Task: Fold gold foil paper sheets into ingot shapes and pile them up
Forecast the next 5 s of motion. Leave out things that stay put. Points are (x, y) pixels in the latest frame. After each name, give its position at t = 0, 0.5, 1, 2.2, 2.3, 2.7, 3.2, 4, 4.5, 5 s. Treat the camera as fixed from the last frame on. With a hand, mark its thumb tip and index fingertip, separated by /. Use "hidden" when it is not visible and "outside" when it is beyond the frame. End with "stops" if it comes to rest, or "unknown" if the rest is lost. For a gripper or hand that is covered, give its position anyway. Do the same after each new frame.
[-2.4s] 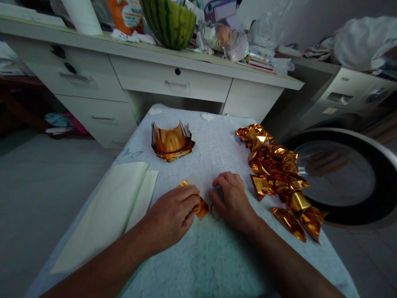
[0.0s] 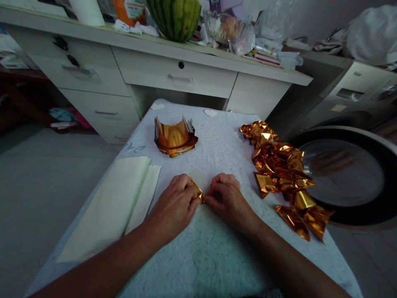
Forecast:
left hand: (197, 198)/(197, 203) (196, 197)/(197, 202) (195, 197)/(201, 199) (196, 197)/(204, 197) (196, 197)/(204, 196) (196, 198)/(204, 198) (196, 196)/(198, 201) (192, 197)/(195, 198) (190, 196)/(195, 167) (193, 193)/(193, 159)
right hand: (206, 197)/(209, 201) (206, 197)/(209, 199) (205, 196)/(209, 198) (210, 195)/(212, 179) (216, 193)/(215, 178) (207, 203)/(210, 197) (204, 199)/(206, 197) (212, 198)/(212, 183) (205, 203)/(210, 184) (211, 198)/(211, 191)

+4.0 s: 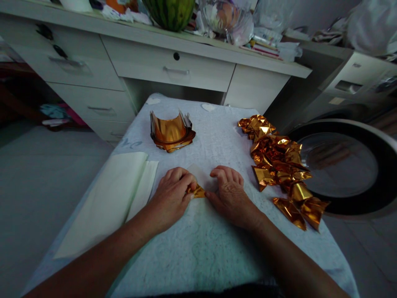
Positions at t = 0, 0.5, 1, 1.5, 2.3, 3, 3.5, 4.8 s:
small gold foil sheet with white back: (199, 188) (196, 184) (199, 181) (200, 174) (205, 178) (204, 189) (204, 186) (201, 185)
left hand: (191, 192)/(194, 193) (189, 190)/(193, 162) (191, 187)/(190, 153) (192, 180)/(193, 174) (188, 193)/(193, 159) (199, 203)/(205, 206) (198, 199)/(198, 205) (196, 200)/(197, 205)
right hand: (211, 192)/(210, 177) (204, 197)/(208, 178) (209, 192)/(209, 186) (211, 188)/(216, 162) (218, 172)/(219, 167) (211, 182)/(208, 181) (214, 202)/(206, 197) (204, 201)/(203, 201)

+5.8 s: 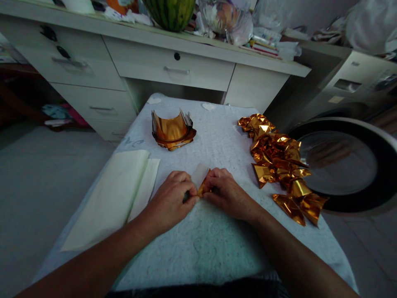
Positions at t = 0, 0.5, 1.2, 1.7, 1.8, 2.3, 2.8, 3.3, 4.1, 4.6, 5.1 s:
small gold foil sheet with white back: (200, 182) (200, 182) (200, 183) (201, 184) (201, 185) (202, 184) (203, 183) (202, 185) (204, 182) (203, 180) (202, 172)
left hand: (195, 196)/(195, 200) (195, 193)/(195, 200) (193, 194)/(193, 200) (192, 195)/(198, 190) (192, 195)/(202, 188) (196, 193)/(203, 189) (193, 195)/(202, 191) (191, 195)/(202, 191) (200, 192)/(204, 191) (197, 190)/(196, 162) (193, 181)/(190, 152)
right hand: (205, 195)/(207, 196) (204, 192)/(206, 194) (204, 190)/(207, 193) (204, 190)/(205, 187) (205, 190)/(206, 186) (202, 189)/(205, 185) (202, 191)/(203, 179) (214, 190)/(202, 173) (211, 176)/(212, 170) (212, 180)/(209, 173) (212, 177)/(216, 171)

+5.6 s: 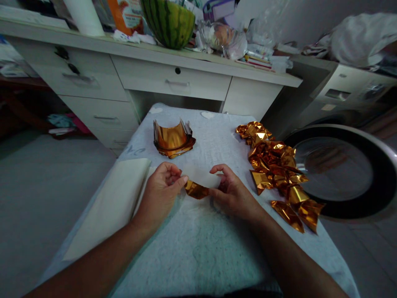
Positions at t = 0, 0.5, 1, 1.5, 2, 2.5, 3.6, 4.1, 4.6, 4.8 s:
left hand: (188, 177)/(180, 174) (190, 178)/(189, 176) (198, 187)/(197, 170) (195, 183)/(193, 173) (192, 184)/(200, 177) (190, 188)/(200, 173) (193, 197)/(195, 202) (195, 201)/(194, 202) stops
right hand: (208, 191)/(211, 177) (208, 186)/(211, 181) (205, 190)/(209, 170) (223, 188)/(214, 170) (210, 200)/(202, 204) (202, 201)/(201, 203) (201, 197)/(203, 199) stops

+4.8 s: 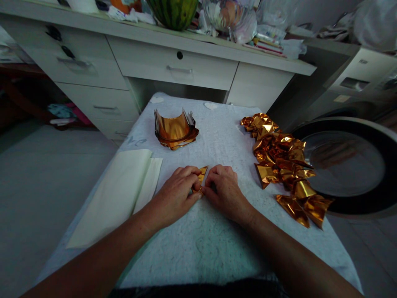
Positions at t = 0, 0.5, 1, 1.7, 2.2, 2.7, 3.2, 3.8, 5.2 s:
left hand: (199, 193)/(197, 195) (199, 193)/(198, 195) (199, 192)/(198, 195) (197, 193)/(198, 194) (197, 192)/(202, 186) (195, 191)/(198, 176) (190, 175)/(194, 175) (189, 177)/(196, 178) (200, 195)/(203, 191)
right hand: (204, 188)/(206, 191) (205, 188)/(206, 190) (205, 189)/(207, 190) (218, 189)/(212, 176) (211, 173)/(204, 169) (216, 173)/(216, 173) (217, 176)/(216, 176) (216, 184)/(210, 187) (219, 197)/(210, 193)

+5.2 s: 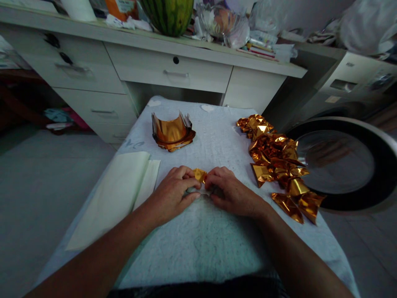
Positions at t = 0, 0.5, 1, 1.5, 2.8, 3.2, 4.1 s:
right hand: (216, 197)/(207, 193) (210, 187)/(207, 189) (214, 187)/(205, 183) (212, 187)/(205, 182) (212, 187)/(203, 181) (206, 187)/(203, 179) (218, 191)/(204, 174)

